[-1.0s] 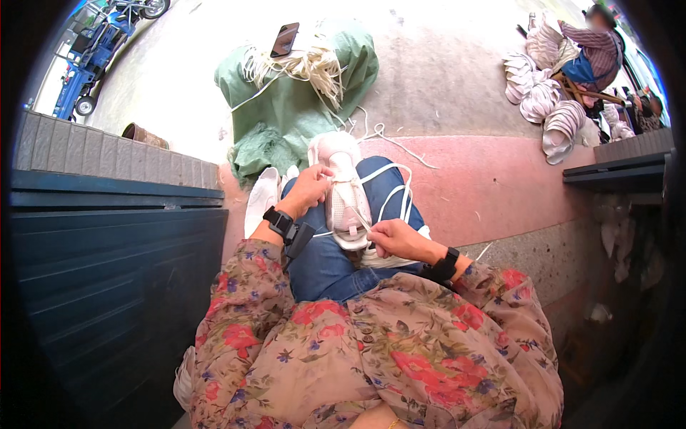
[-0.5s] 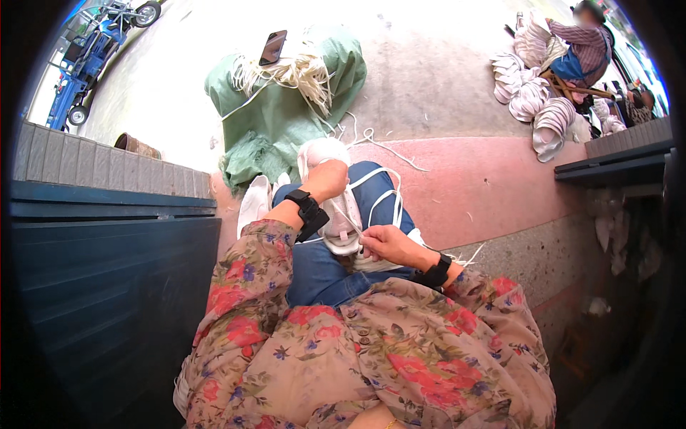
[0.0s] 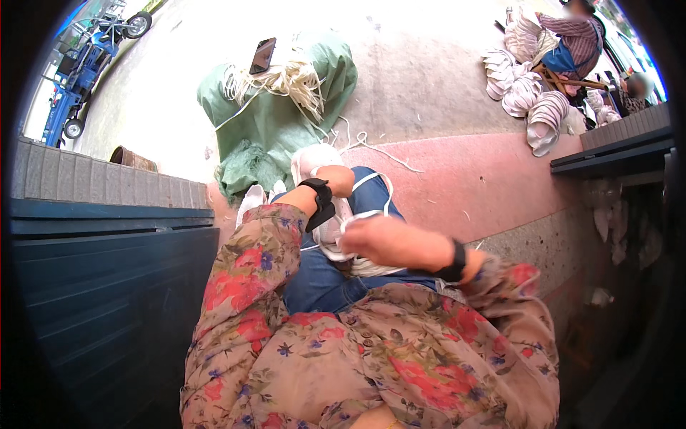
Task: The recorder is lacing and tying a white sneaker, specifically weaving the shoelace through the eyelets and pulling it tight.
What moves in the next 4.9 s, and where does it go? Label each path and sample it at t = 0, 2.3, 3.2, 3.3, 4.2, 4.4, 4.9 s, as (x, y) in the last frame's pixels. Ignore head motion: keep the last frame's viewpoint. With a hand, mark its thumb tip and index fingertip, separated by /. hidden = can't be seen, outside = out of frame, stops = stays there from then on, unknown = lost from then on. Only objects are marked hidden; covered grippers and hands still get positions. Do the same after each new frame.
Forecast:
white shoelace: (359, 209) (339, 184) (341, 193) (340, 193) (331, 195) (328, 193) (345, 195)
left hand: (343, 188)/(339, 186) (315, 191)/(313, 197) (319, 184)/(318, 191) (319, 185)/(318, 191) (313, 189)/(313, 193) (317, 190)/(319, 196) (330, 182)/(320, 175)

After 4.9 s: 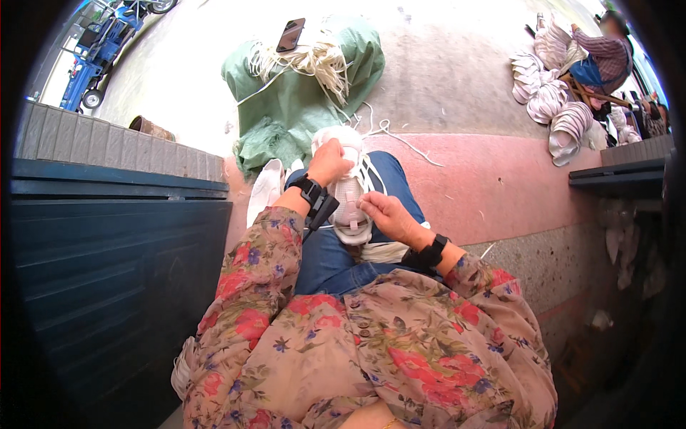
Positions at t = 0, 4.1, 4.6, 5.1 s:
white shoelace: (363, 177) (365, 137) (370, 142) (372, 150)
left hand: (350, 163)/(339, 156) (341, 171)/(331, 175) (351, 160)/(339, 156) (346, 167)/(336, 158)

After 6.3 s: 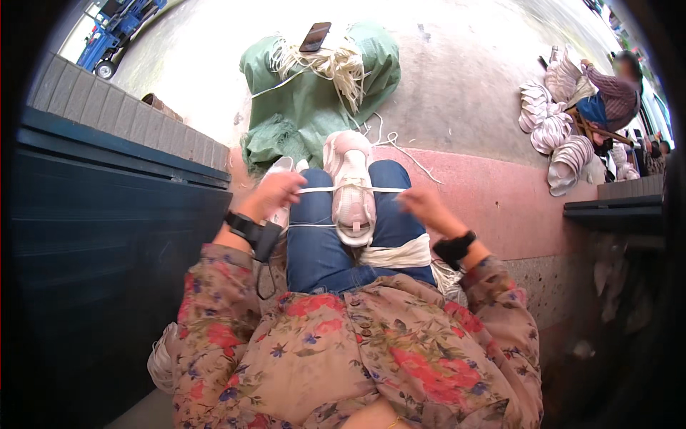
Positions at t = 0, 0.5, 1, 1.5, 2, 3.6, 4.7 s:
white shoelace: (352, 186) (353, 179) (353, 180) (354, 178) (354, 182) (379, 180) (355, 185)
left hand: (299, 178)/(302, 184) (330, 188)/(328, 190) (335, 185)/(330, 187) (342, 188)/(335, 188) (337, 195)/(335, 192) (348, 166)/(354, 162) (326, 190)/(326, 190)
right hand: (403, 201)/(400, 201) (375, 186)/(376, 184) (372, 189)/(372, 188) (371, 185)/(379, 185) (371, 197)/(379, 195) unknown

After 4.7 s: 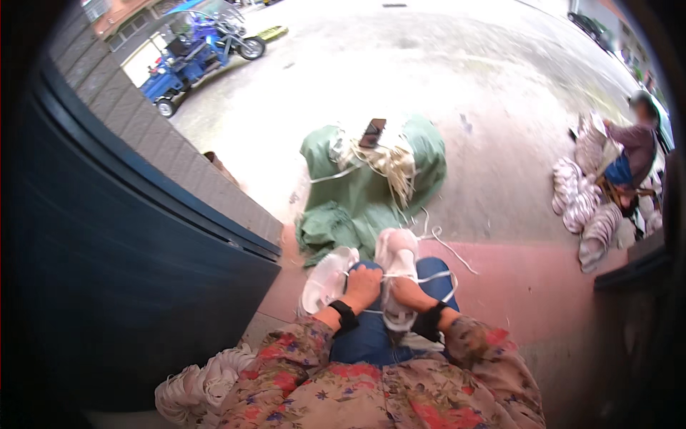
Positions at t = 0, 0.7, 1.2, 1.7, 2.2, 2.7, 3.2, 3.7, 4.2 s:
white shoelace: (402, 278) (441, 286) (405, 279) stops
left hand: (376, 279)/(376, 280) (433, 295)/(437, 290) (232, 218)/(237, 219) (364, 276)/(364, 280) (380, 284)/(378, 284) (386, 278)/(383, 279) (391, 292)/(384, 289) (392, 290)/(393, 288) (402, 263)/(401, 258)
right hand: (387, 285)/(391, 286) (640, 166)/(636, 179) (587, 242)/(585, 250) (420, 289)/(422, 292) (418, 290)/(418, 288) (415, 285)/(420, 284) (412, 295)/(419, 293) (422, 289)/(422, 287) (419, 291)/(418, 288)

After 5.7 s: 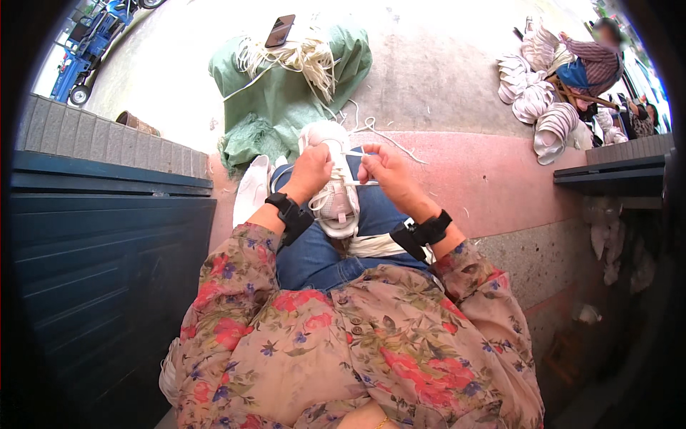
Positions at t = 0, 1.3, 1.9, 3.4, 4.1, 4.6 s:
white shoelace: (342, 172) (341, 182) (354, 180) (333, 188) stops
left hand: (331, 161)/(326, 160) (327, 193)/(327, 187) (342, 196)/(343, 190) (339, 249)/(343, 249) (323, 189)/(332, 169) (325, 191)/(323, 166)
right hand: (365, 155)/(360, 152) (352, 204)/(349, 200) (360, 198)/(358, 191) (337, 187)/(343, 193) (341, 186)/(342, 177) (337, 187)/(335, 178)

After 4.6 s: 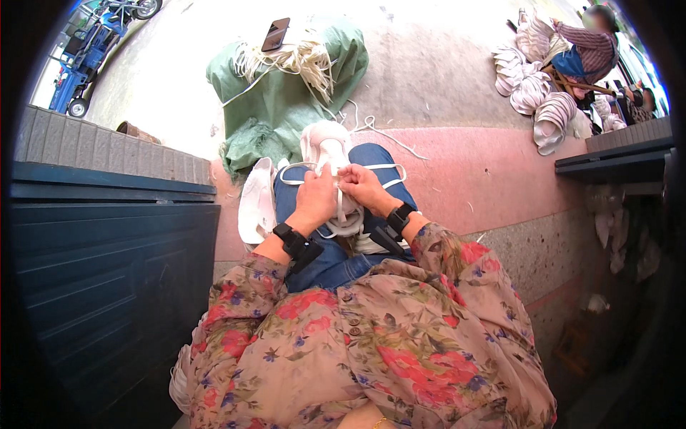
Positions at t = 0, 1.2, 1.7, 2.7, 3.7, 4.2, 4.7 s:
left hand: (329, 190)/(326, 165) (202, 216)/(199, 210) (307, 166)/(307, 159) (328, 179)/(328, 174) (315, 189)/(314, 186) (315, 198)/(309, 199) (284, 213)/(285, 200)
right hand: (341, 186)/(338, 177) (367, 221)/(364, 220) (402, 194)/(390, 212) (504, 208)/(494, 207) (544, 176)/(535, 168) (514, 182)/(502, 179) (483, 173)/(477, 170)

